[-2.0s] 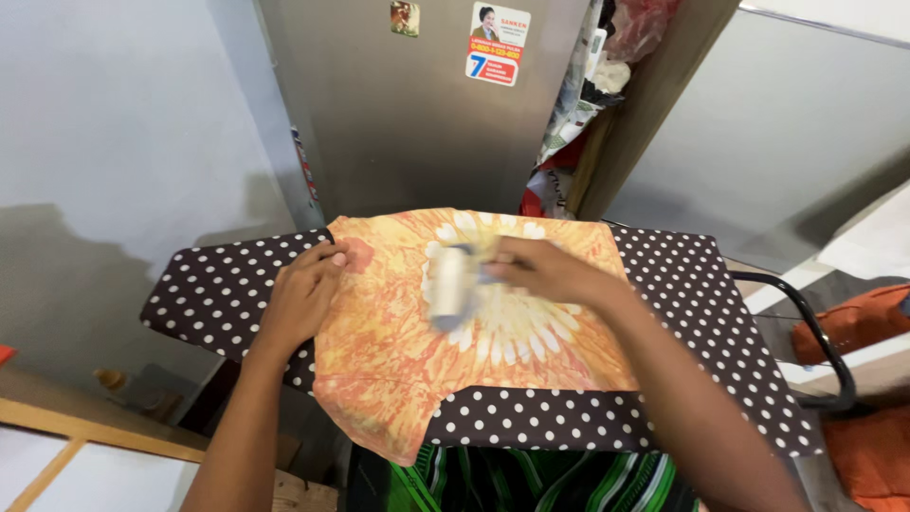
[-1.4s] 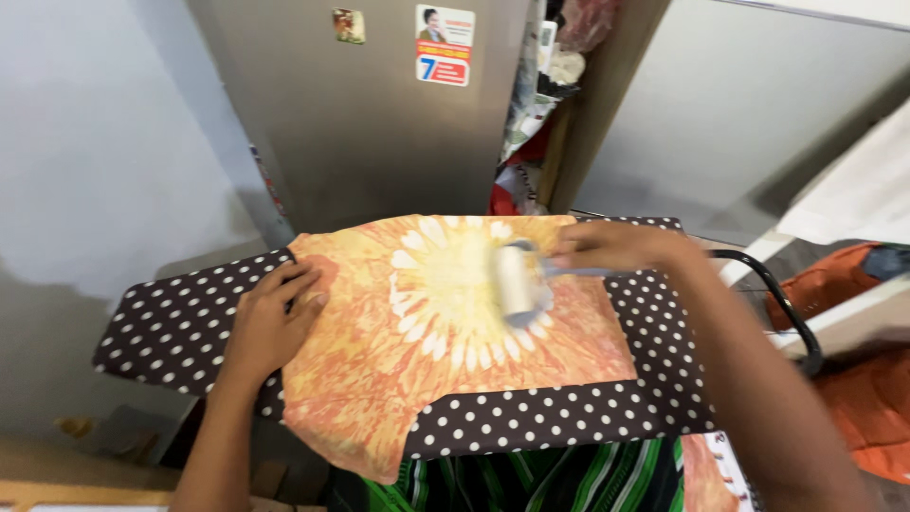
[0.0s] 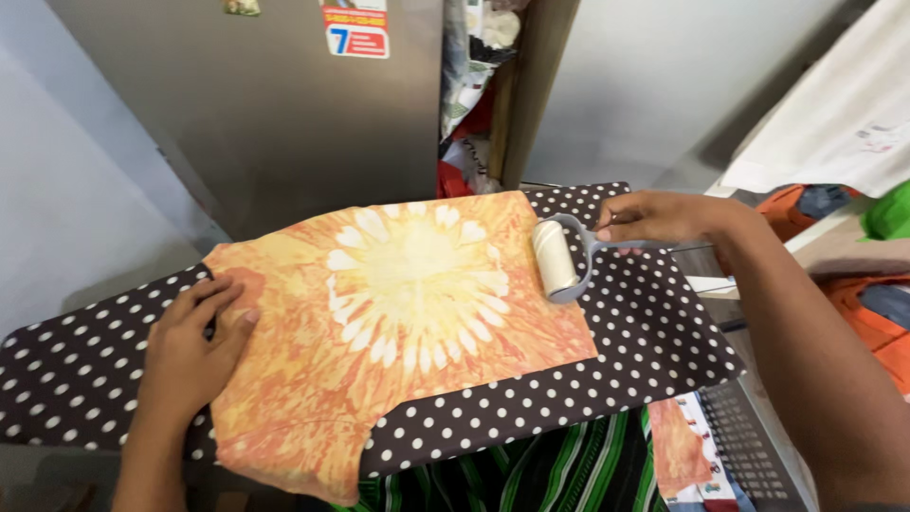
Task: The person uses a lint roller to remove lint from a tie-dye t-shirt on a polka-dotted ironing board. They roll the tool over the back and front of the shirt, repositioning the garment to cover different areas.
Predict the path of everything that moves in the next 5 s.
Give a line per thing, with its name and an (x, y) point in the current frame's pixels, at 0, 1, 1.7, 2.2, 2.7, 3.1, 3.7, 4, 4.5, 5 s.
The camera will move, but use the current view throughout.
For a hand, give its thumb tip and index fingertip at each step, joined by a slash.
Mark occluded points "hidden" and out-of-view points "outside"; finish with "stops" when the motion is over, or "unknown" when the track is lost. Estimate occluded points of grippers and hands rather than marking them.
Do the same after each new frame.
gray-handled lint roller: (563, 256) (633, 332) (565, 252) (524, 192) (611, 324) (568, 274) (548, 250) (514, 246) (466, 241) (397, 257)
left hand: (254, 314)/(237, 290) (268, 315)/(248, 287) (261, 314)/(247, 286) (261, 318)/(246, 294) (263, 318)/(247, 289) (257, 317)/(242, 291) (249, 318)/(231, 290) (245, 274)/(235, 253) (249, 262)/(239, 246) (248, 266)/(238, 250)
right hand: (597, 236)/(601, 245) (664, 381)/(674, 352) (586, 282)/(591, 265) (539, 204)/(545, 186) (640, 364)/(640, 325) (610, 294)/(608, 274) (593, 245)/(586, 238) (558, 233)/(550, 225) (501, 231)/(486, 215) (444, 249)/(446, 238)

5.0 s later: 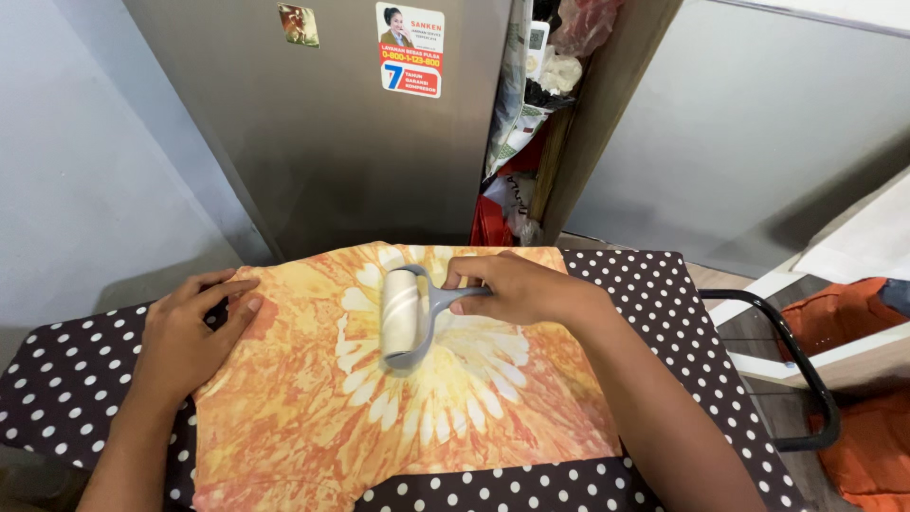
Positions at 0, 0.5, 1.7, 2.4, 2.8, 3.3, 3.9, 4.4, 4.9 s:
gray-handled lint roller: (409, 311) (526, 302) (269, 326) (291, 310) (403, 300) (392, 303) (398, 296) (269, 314) (470, 293)
left hand: (257, 302)/(251, 283) (253, 298)/(249, 281) (232, 292)/(239, 272) (233, 289)/(240, 271) (233, 291)/(239, 272) (230, 290)/(237, 275) (232, 287)/(239, 274) (221, 277)/(242, 277) (246, 287)/(246, 271)
right hand: (460, 310)/(464, 296) (565, 295)/(562, 277) (304, 310)/(311, 303) (320, 294)/(333, 286) (441, 291)/(450, 282) (423, 291)/(429, 279) (411, 286)/(428, 278) (295, 305)/(310, 293) (495, 280)/(503, 272)

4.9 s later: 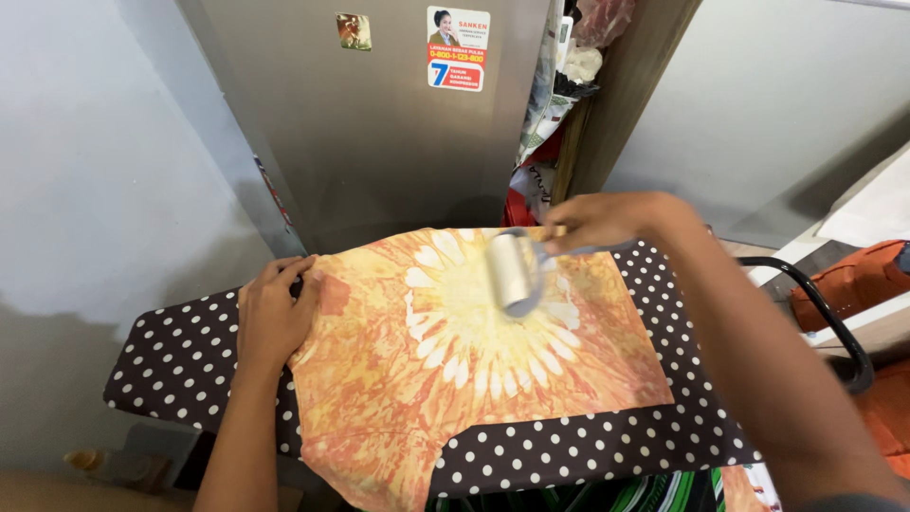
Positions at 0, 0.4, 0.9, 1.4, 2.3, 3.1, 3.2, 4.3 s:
gray-handled lint roller: (518, 269) (345, 288) (587, 267) (406, 285) (549, 264) (540, 249) (580, 247) (506, 243)
right hand: (543, 254)/(547, 249) (370, 276)/(379, 268) (614, 253)/(619, 248) (424, 274)/(425, 259) (582, 249)/(586, 239) (568, 237)/(572, 230) (609, 236)/(613, 231) (525, 231)/(533, 224)

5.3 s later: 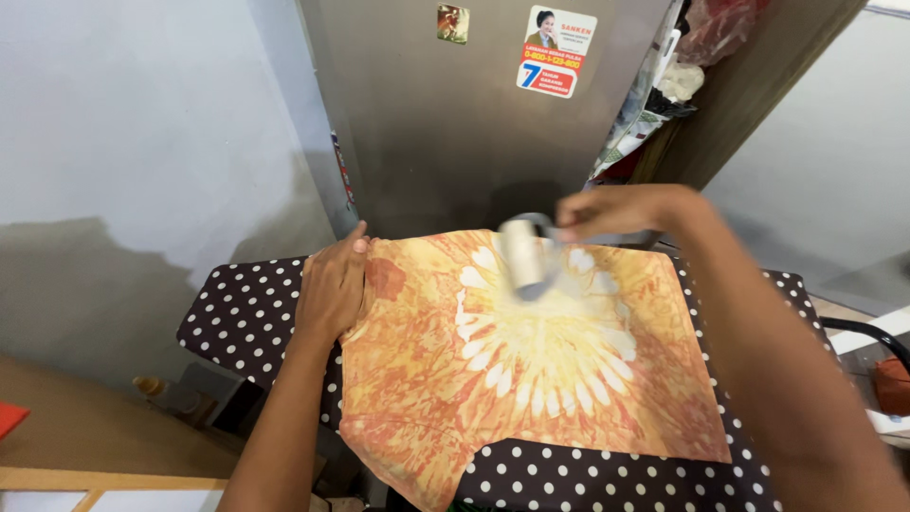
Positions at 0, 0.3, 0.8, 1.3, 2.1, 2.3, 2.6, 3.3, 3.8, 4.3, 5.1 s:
gray-handled lint roller: (530, 253) (389, 267) (639, 270) (745, 307) (770, 320) (770, 320) (770, 320) (770, 320) (770, 320) (770, 320) (600, 292)
orange tie-dye t-shirt: (506, 344) (506, 344) (506, 344) (506, 344) (516, 331) (513, 346) (518, 375) stops
left hand: (358, 239)/(362, 225) (351, 238)/(327, 210) (377, 251)/(374, 243) (364, 245)/(357, 229) (437, 475)/(456, 431) (431, 496)/(452, 453) outside/(441, 511) (569, 321)/(542, 267) (529, 303)/(511, 254) (530, 309)/(522, 262) (510, 293)/(506, 274)
right hand: (559, 243)/(569, 243) (414, 253)/(431, 247) (674, 264)/(677, 263) (777, 326)/(777, 333) (718, 439)/(716, 419) (724, 465)/(721, 446) outside (587, 299)/(612, 257) (605, 284)/(646, 257) (790, 352)/(851, 336) (645, 283)/(649, 275)

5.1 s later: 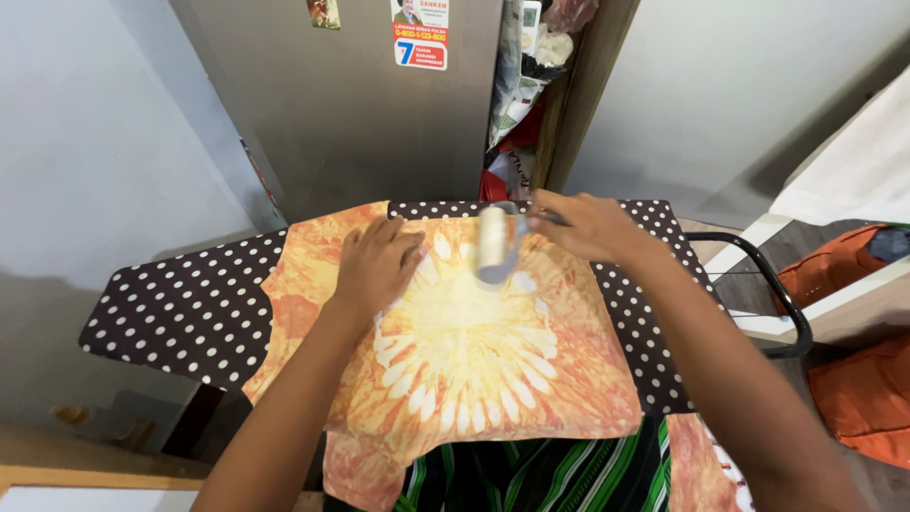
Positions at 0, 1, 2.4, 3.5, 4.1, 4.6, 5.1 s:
gray-handled lint roller: (499, 240) (493, 238) (506, 230) (456, 226) (566, 220) (469, 214) (542, 218)
left hand: (421, 253)/(417, 238) (405, 221)/(398, 212) (355, 211)/(345, 214) stops
right hand: (531, 224)/(538, 219) (531, 220)/(529, 220) (535, 215)/(539, 213) (479, 212)/(489, 208) (592, 207)/(596, 204) (501, 201)/(507, 202) (576, 205)/(575, 206)

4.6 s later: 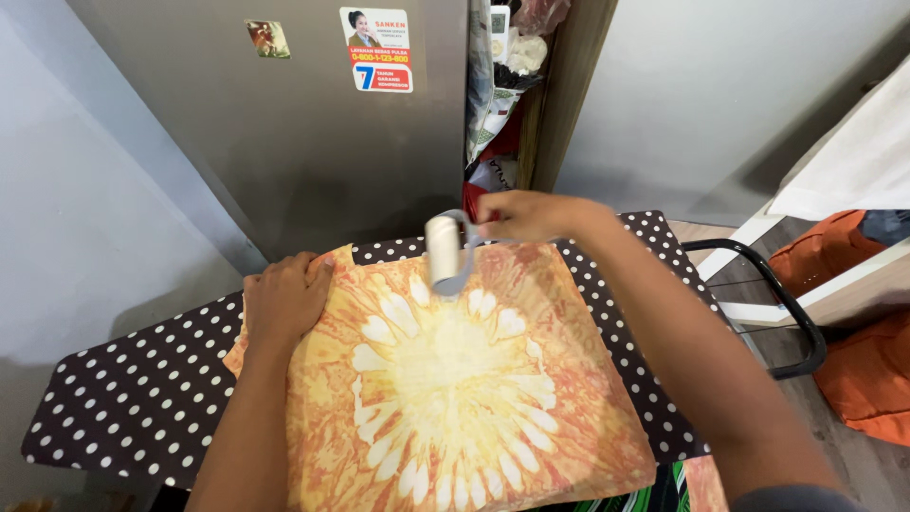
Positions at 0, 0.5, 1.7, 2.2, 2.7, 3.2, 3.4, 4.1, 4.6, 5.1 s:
gray-handled lint roller: (451, 250) (529, 245) (435, 255) (377, 279) (441, 264) (452, 261) (463, 263) (466, 262) (427, 271) (358, 279)
right hand: (483, 235)/(490, 233) (564, 230)/(563, 229) (457, 240)/(463, 235) (405, 260)/(407, 252) (461, 248)/(468, 235) (478, 246)/(483, 238) (489, 246)/(494, 237) (485, 247)/(494, 235) (446, 259)/(451, 246) (385, 272)/(398, 262)

